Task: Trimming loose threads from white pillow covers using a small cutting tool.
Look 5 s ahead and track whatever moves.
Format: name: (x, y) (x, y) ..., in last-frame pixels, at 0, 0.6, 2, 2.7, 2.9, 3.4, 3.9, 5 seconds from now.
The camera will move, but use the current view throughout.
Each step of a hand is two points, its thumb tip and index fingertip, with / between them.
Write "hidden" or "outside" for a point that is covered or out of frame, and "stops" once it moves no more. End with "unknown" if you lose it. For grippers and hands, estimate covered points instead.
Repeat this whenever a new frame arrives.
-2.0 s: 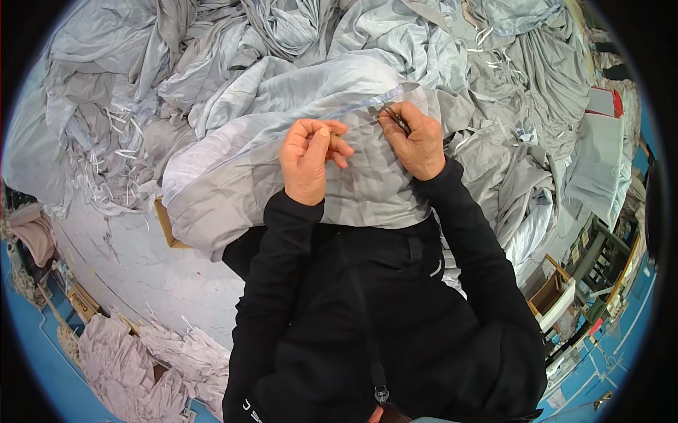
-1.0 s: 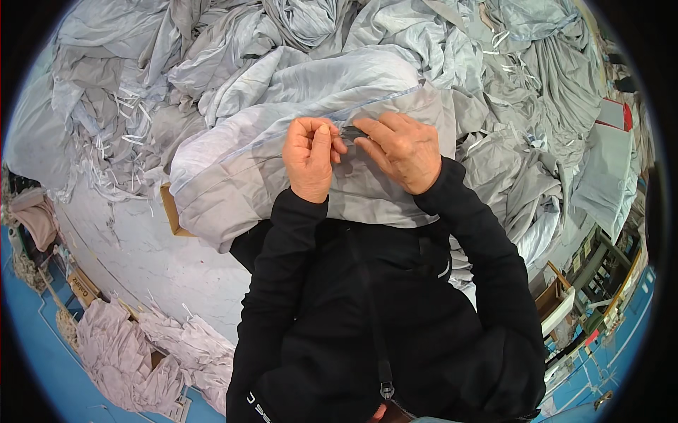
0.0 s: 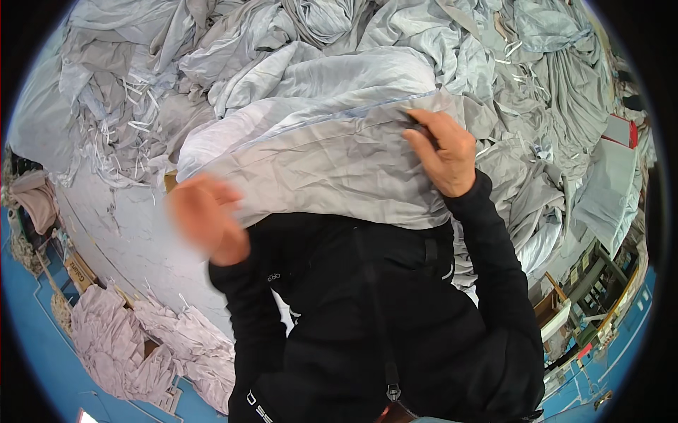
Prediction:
grey and pale blue fabric cover: (323, 140) (320, 143) (337, 123) (329, 130) (325, 135) (317, 138) (316, 139) (306, 137)
small black thread snips: (415, 118) (442, 106) (443, 106) (448, 105) (445, 98) (374, 121) (364, 122) (424, 95)
left hand: (207, 179)/(207, 179) (320, 134)/(315, 122) (378, 104)/(375, 104) (268, 127)/(274, 137) (280, 131)/(283, 144) unknown
right hand: (413, 133)/(415, 114) (434, 114)/(438, 99) (424, 101)/(432, 85) (429, 97)/(435, 84) (432, 99)/(441, 78) (384, 137)/(375, 108) (378, 132)/(369, 109) (416, 104)/(420, 87)

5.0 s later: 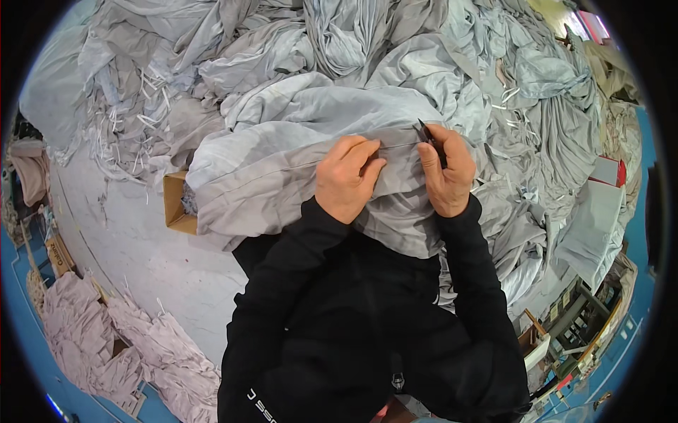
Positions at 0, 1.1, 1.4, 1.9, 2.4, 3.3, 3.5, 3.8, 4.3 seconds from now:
grey and pale blue fabric cover: (323, 159) (330, 158) (330, 157) (327, 160) (326, 159) (372, 157) stops
small black thread snips: (429, 135) (429, 136) (427, 136) (392, 153) (386, 149) (442, 157) (433, 157) (449, 159) (508, 160)
left hand: (378, 163)/(376, 145) (380, 151)/(379, 148) (378, 151)/(379, 149) (368, 151)/(370, 150) (367, 153)/(370, 150) (402, 152)/(411, 123) (403, 163)/(410, 126) (405, 160)/(410, 127) (405, 160)/(404, 125)
right hand: (422, 142)/(427, 128) (420, 139)/(430, 126) (417, 142)/(428, 129) (402, 165)/(401, 143) (399, 160)/(396, 142) (418, 158)/(429, 137) (422, 154)/(432, 142) (434, 149)/(439, 149) (492, 155)/(490, 155)

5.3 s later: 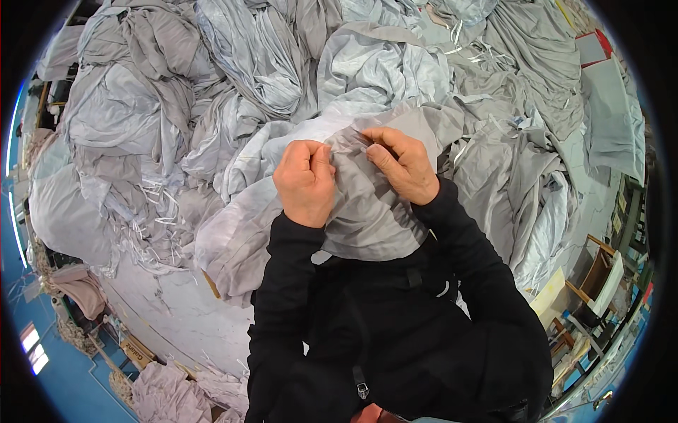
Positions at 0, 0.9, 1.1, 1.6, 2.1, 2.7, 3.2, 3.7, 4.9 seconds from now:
grey and pale blue fabric cover: (318, 185) (314, 187) (310, 187) (295, 198) (313, 192) (299, 203) (296, 202) (298, 204) (293, 208)
small black thread snips: (383, 146) (342, 156) (370, 146) (381, 133) (372, 124) (403, 139) (373, 151) (373, 157) (330, 182)
left hand: (325, 148)/(322, 157) (322, 150)/(320, 158) (250, 188)/(257, 192) (186, 298)/(164, 300) (303, 185)/(293, 184) (260, 209)/(261, 215) (341, 173)/(330, 165) (328, 174)/(324, 176) (301, 188)/(304, 190)
right hand: (368, 150)/(365, 135) (351, 164)/(351, 148) (372, 154)/(371, 137) (368, 139)/(370, 119) (364, 132)/(357, 128) (392, 154)/(397, 142) (362, 154)/(357, 148) (360, 159)/(356, 148) (343, 189)/(331, 169)

